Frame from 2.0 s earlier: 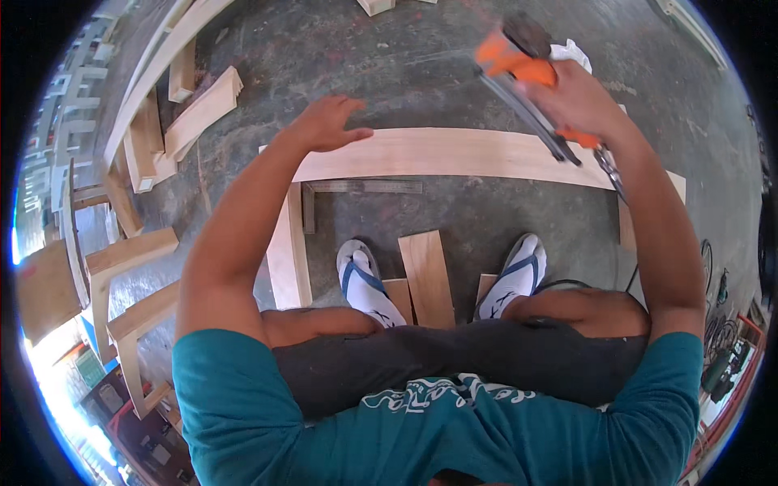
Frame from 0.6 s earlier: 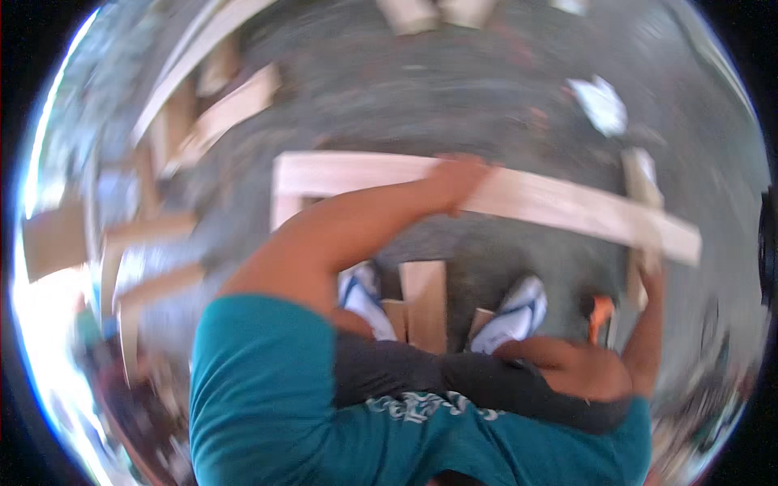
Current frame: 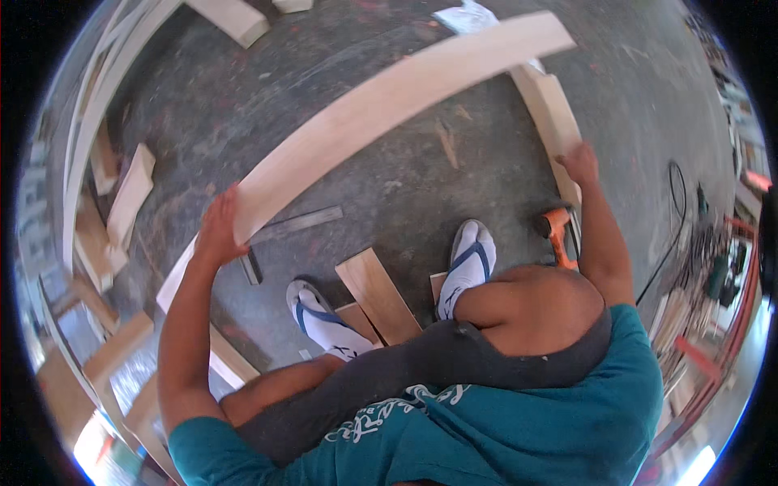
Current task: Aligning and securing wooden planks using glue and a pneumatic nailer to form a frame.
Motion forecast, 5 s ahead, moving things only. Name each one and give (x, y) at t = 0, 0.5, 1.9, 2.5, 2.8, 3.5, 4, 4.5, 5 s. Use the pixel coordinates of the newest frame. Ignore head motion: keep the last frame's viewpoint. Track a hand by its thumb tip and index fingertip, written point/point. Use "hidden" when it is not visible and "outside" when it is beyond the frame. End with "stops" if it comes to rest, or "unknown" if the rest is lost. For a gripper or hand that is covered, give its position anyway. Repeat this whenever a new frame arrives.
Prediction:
long wooden plank with attached leg: (346, 125) (303, 131) (275, 200) (279, 202) (281, 200) (294, 203) (294, 205) stops
short notched wooden leg: (553, 122) (508, 108) (428, 118) (416, 118) stops
left hand: (244, 242)/(236, 183) (218, 298)/(195, 253) (237, 378)/(212, 351) (245, 384)/(224, 356) (227, 363)/(208, 335) (347, 124)/(351, 70) (346, 126)/(352, 74) (346, 125)/(352, 75) (353, 126)/(354, 75)
right hand: (558, 160)/(576, 148) (523, 150)/(544, 123) (469, 163)/(482, 124) (456, 158)/(469, 118) (454, 158)/(467, 119) (454, 163)/(465, 122) stops

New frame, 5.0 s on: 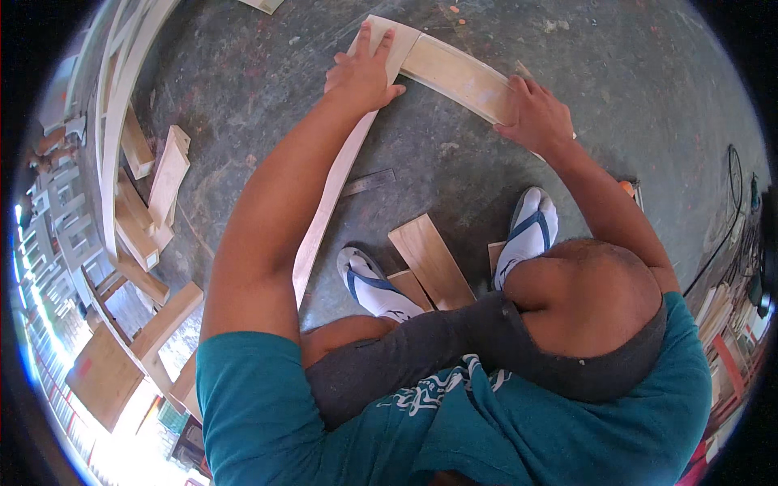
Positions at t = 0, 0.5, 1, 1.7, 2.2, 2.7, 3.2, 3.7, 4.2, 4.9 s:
short notched wooden leg: (467, 81) (469, 81) (469, 82) (475, 83) (473, 83) (476, 83) (473, 83) (472, 82) (486, 85) (465, 95)
left hand: (396, 86)/(390, 32) (408, 69)/(388, 29) (409, 67)/(405, 30) (399, 70)/(420, 28) (402, 72)/(419, 30) (404, 71)/(421, 29) (404, 79)/(416, 28) (400, 85)/(411, 40) (397, 67)/(411, 44) (393, 66)/(395, 10)
right hand: (504, 127)/(515, 81) (506, 125)/(517, 84) (505, 124)/(516, 83) (504, 124)/(516, 83) (504, 125)/(515, 83) (505, 124)/(516, 78) (505, 125)/(515, 81) (502, 121)/(514, 81) (521, 120)/(540, 82) (610, 243)/(617, 232)

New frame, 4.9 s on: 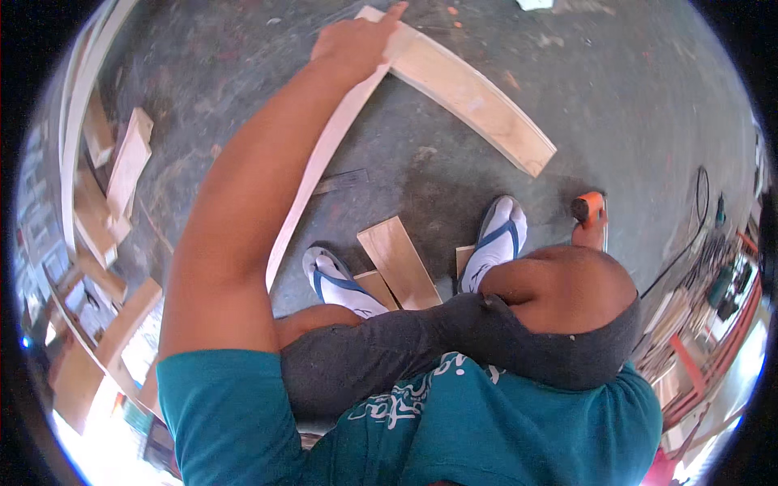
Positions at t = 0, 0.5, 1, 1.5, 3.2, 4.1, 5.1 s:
orange pneumatic nail gun: (591, 216) (533, 55) (440, 33) (490, 5) (528, 85) stops
long wooden plank with attached leg: (316, 168) (309, 171) (312, 158) (316, 160) (276, 205) stops
short notched wooden leg: (474, 103) (474, 103) (474, 103) (474, 103) (474, 103) (474, 103) (459, 90)
metal try square: (332, 183) (332, 183) (332, 183) (332, 183) (384, 85) (468, 66) (381, 112)
left hand: (377, 63)/(389, 4) (377, 58)/outside (377, 60)/(366, 1) (376, 66)/(373, 18) (344, 54)/(354, 45) (406, 118)/(418, 113) (434, 97)/(444, 110)
right hand: (578, 255)/(584, 246) (529, 63)/(535, 45) (426, 40)/(436, 24) (468, 3)/outside (414, 187)/(400, 176) (419, 95)/(425, 85) (462, 98)/(461, 67)

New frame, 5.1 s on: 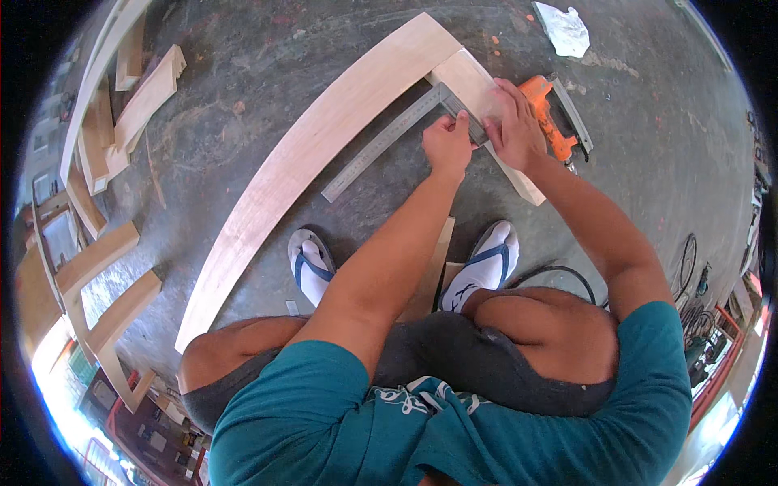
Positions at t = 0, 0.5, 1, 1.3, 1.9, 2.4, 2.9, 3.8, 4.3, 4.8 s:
short notched wooden leg: (489, 112) (488, 115) (501, 124) (499, 124) (502, 124) (493, 118) stops
metal try square: (407, 119) (402, 112) (397, 113) (394, 112) (394, 109) (392, 109) (392, 110) (400, 111) stops
left hand: (463, 112)/(470, 127) (458, 107)/(463, 117) (456, 106)/(462, 115) (455, 106)/(462, 114) (456, 104)/(463, 114) (454, 103)/(460, 113) (454, 102)/(459, 110) (458, 103)/(458, 116) (457, 102)/(455, 111) (460, 104)/(451, 110)
right hand: (490, 119)/(496, 90) (486, 129)/(495, 89) (526, 105)/(530, 69) (533, 124)/(550, 91) (540, 144)/(560, 111) (513, 163)/(528, 115) (514, 162)/(531, 115) (511, 162)/(531, 110) stops

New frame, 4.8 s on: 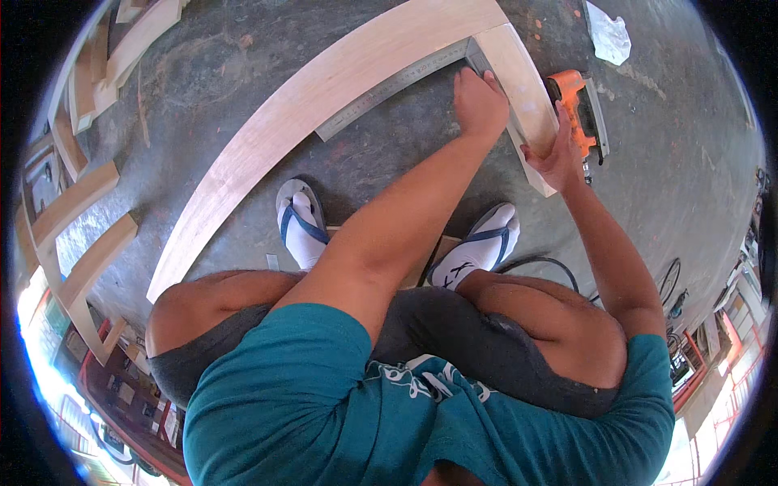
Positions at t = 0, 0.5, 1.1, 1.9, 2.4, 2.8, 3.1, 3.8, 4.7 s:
short notched wooden leg: (524, 100) (521, 95) (534, 110) (525, 106) (526, 103) (526, 112) (524, 111) (525, 120) (525, 120)
left hand: (490, 76)/(479, 80) (490, 74)/(478, 82) (512, 83)/(481, 73) (505, 82)/(480, 73) (505, 82)/(480, 74) (506, 81)/(482, 76) (506, 82)/(482, 75) (507, 73)/(491, 73) (506, 67)/(495, 67)
right hand: (527, 146)/(563, 101) (527, 144)/(559, 100) (531, 150)/(554, 106) (532, 143)/(551, 103) (532, 147)/(552, 106) (540, 109)/(547, 85) (543, 82)/(547, 63) (497, 57)/(516, 18) (494, 60)/(515, 10)

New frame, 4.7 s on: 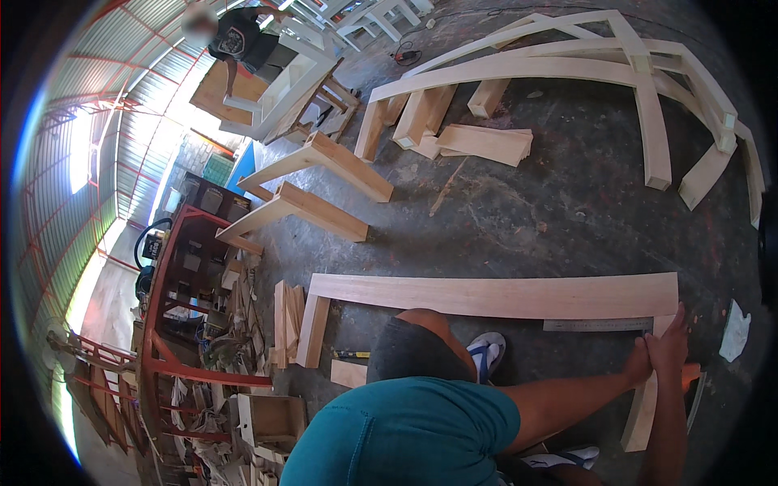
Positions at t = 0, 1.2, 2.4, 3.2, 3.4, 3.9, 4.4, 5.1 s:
orange pneumatic nail gun: (692, 386) (692, 386) (692, 386) (703, 365) (711, 343) (693, 325) (691, 317) (687, 301)
left hand: (658, 345)/(653, 343) (650, 360)/(638, 348) (652, 360)/(634, 343) stops
right hand: (654, 336)/(683, 300) (639, 402)/(666, 388) (649, 398)/(673, 384) (693, 380)/(709, 367) (705, 342)/(711, 347) (683, 330)/(692, 335) (684, 318)/(692, 321) (678, 293)/(688, 305)

